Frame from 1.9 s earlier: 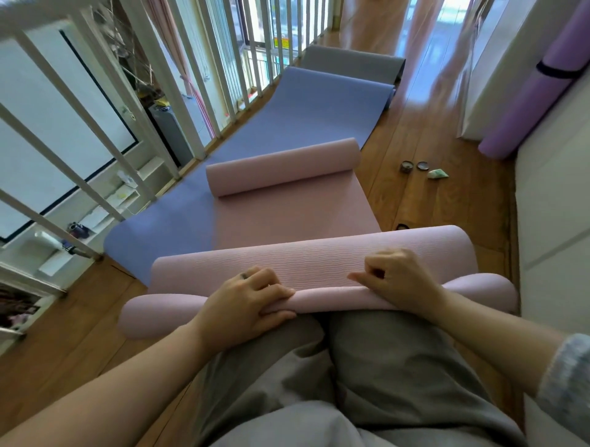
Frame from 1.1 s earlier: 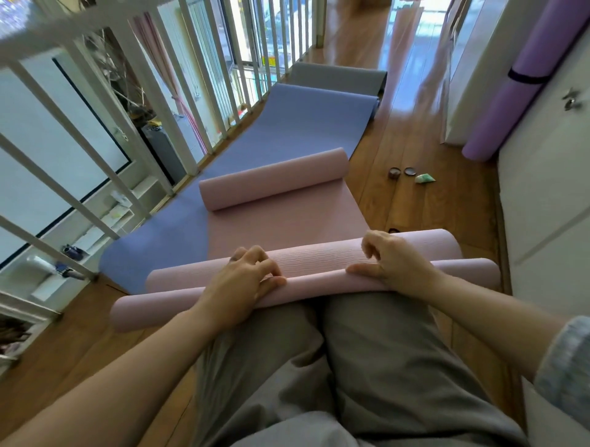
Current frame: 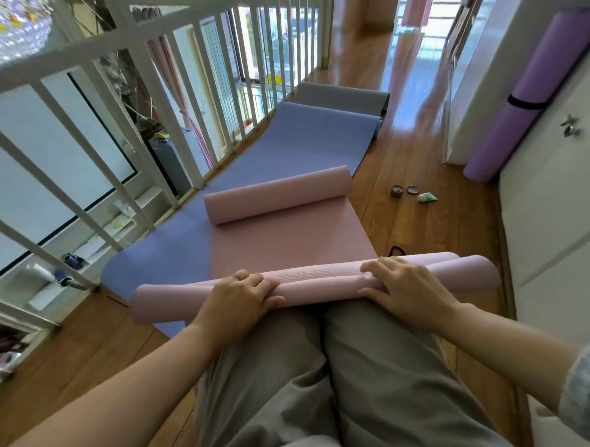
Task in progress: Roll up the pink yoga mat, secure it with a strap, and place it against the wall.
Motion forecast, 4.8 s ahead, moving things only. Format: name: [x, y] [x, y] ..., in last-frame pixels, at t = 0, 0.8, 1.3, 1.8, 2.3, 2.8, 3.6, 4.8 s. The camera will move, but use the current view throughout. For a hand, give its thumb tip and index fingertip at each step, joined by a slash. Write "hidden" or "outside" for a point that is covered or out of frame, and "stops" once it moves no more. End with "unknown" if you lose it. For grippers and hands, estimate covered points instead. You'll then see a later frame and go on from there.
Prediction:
pink yoga mat: [304, 271] [303, 269] [312, 292] [310, 292] [304, 283] [311, 283] [297, 267] [306, 244]
left hand: [284, 293]/[273, 285] [276, 298]/[267, 285] [288, 343]/[275, 328] [289, 335]/[300, 317] [296, 345]/[285, 327] [294, 309]/[298, 294] [289, 293]/[279, 290] [271, 251]/[273, 219]
right hand: [358, 288]/[362, 273] [336, 292]/[343, 260] [356, 329]/[364, 297] [360, 317]/[371, 317] [339, 293]/[366, 289] [353, 317]/[368, 295] [330, 258]/[358, 264] [342, 261]/[351, 226]

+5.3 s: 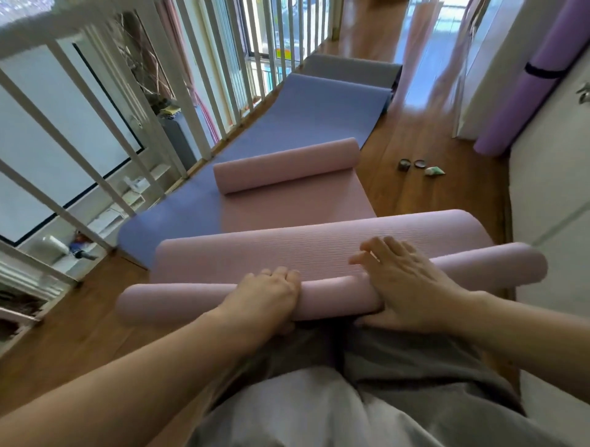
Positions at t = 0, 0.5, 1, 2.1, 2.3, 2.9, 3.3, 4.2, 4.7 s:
pink yoga mat: [318, 253] [315, 235] [314, 226] [311, 222] [312, 223] [328, 233] [323, 247] [317, 233] [321, 233]
left hand: [290, 313]/[295, 279] [328, 291]/[313, 250] [316, 276]/[308, 248] [306, 255]/[309, 222] [305, 254]/[308, 229] [312, 273]/[318, 230] [319, 315]/[326, 269] [311, 285]/[317, 249] [311, 270]/[318, 230]
right hand: [351, 321]/[349, 267] [339, 291]/[346, 267] [342, 276]/[334, 242] [333, 259]/[326, 220] [334, 244]/[332, 220] [351, 268]/[342, 236] [353, 323]/[342, 274] [339, 270]/[330, 238] [343, 270]/[333, 231]

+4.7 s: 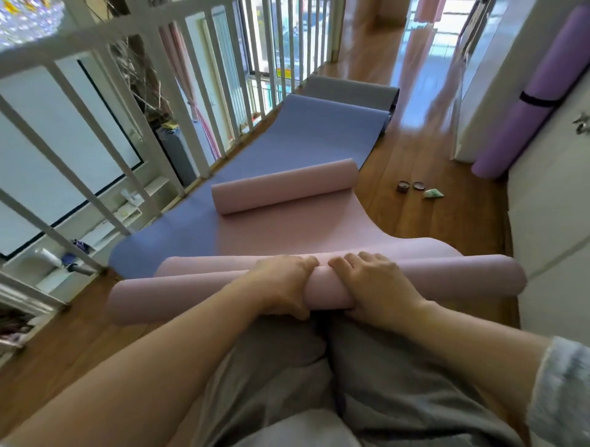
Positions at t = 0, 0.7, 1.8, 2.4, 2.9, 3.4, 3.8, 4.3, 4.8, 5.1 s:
pink yoga mat: [321, 269] [328, 269] [326, 282] [324, 279] [332, 262] [334, 298] [332, 295] [328, 280] [319, 267] [326, 266]
left hand: [310, 310]/[318, 265] [312, 300]/[324, 244] [319, 345]/[315, 295] [308, 323]/[316, 273] [307, 291]/[321, 234] [313, 354]/[333, 289] [321, 343]/[334, 271] [310, 318]/[318, 258] [307, 304]/[309, 248] [313, 290]/[316, 234]
right hand: [345, 310]/[334, 268] [351, 313]/[335, 267] [351, 337]/[343, 281] [344, 314]/[334, 264] [351, 300]/[344, 253] [359, 379]/[332, 284] [352, 349]/[324, 288] [345, 325]/[332, 273] [324, 299]/[319, 252] [329, 298]/[322, 251]

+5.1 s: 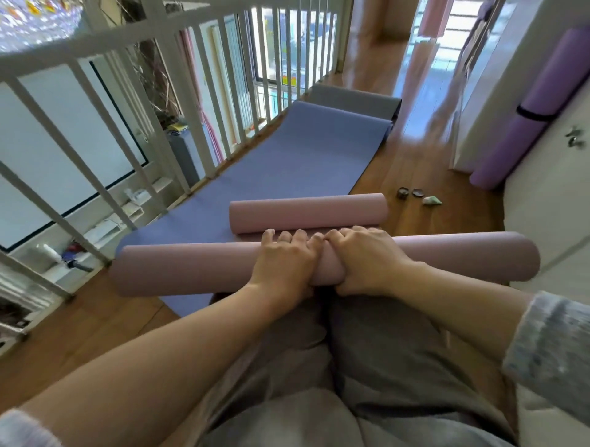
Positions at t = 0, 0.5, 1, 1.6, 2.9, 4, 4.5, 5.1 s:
pink yoga mat: [327, 255] [343, 311] [336, 288] [333, 270] [341, 295] [331, 269] [336, 277] [335, 292]
left hand: [315, 278]/[319, 226] [329, 342]/[338, 275] [324, 322]/[328, 261] [319, 294]/[326, 241] [340, 339]/[336, 266] [319, 296]/[325, 234] [327, 306]/[331, 251] [334, 324]/[329, 262]
right hand: [329, 284]/[324, 242] [342, 358]/[332, 294] [338, 333]/[322, 281] [335, 301]/[326, 254] [348, 342]/[331, 274] [336, 299]/[325, 242] [343, 309]/[333, 256] [343, 331]/[321, 278]

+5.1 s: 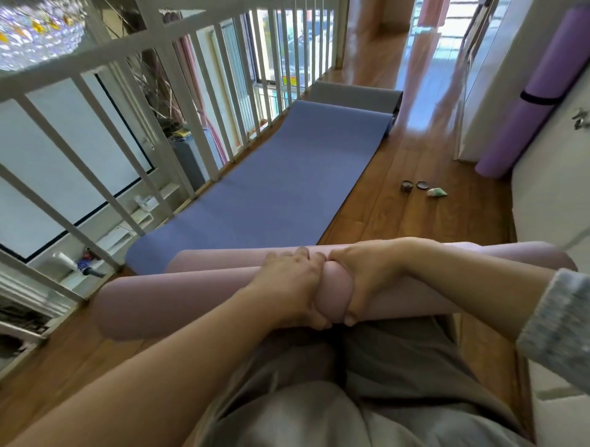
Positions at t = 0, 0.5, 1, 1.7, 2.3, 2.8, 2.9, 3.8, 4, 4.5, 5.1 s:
pink yoga mat: [334, 286] [328, 272] [326, 262] [336, 292] [327, 277] [326, 265] [322, 262] [333, 282] [328, 277] [331, 268] [331, 254]
left hand: [333, 318]/[328, 257] [322, 304]/[324, 241] [313, 288]/[318, 229] [327, 328]/[337, 261] [324, 300]/[323, 245] [315, 289]/[320, 224] [315, 284]/[318, 221] [338, 317]/[332, 245] [335, 304]/[331, 241] [333, 294]/[325, 232] [330, 278]/[324, 216]
right hand: [342, 323]/[321, 273] [331, 305]/[326, 259] [331, 287]/[324, 238] [343, 333]/[323, 266] [338, 308]/[325, 249] [332, 293]/[323, 239] [333, 292]/[320, 225] [341, 324]/[321, 267] [335, 314]/[313, 249] [339, 298]/[324, 244] [338, 283]/[328, 229]

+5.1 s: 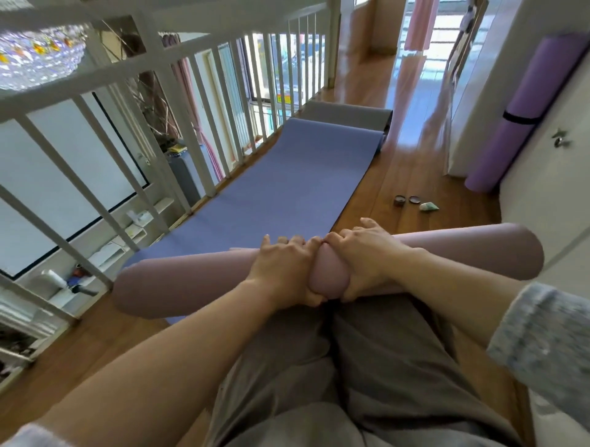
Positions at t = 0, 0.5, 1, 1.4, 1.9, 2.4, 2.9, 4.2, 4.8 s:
pink yoga mat: [328, 270] [333, 291] [328, 278] [329, 273] [325, 270] [332, 283] [323, 277] [329, 282] [332, 269]
left hand: [328, 294]/[321, 232] [340, 326]/[333, 267] [332, 309]/[324, 243] [319, 300]/[321, 238] [322, 298]/[317, 235] [325, 331]/[318, 265] [315, 282]/[316, 253] [319, 315]/[323, 250] [331, 297]/[324, 243]
right hand: [336, 299]/[325, 245] [343, 331]/[322, 265] [340, 314]/[319, 252] [340, 304]/[322, 248] [329, 297]/[317, 235] [347, 344]/[328, 279] [331, 330]/[313, 254] [337, 332]/[317, 251] [335, 240]/[326, 219]

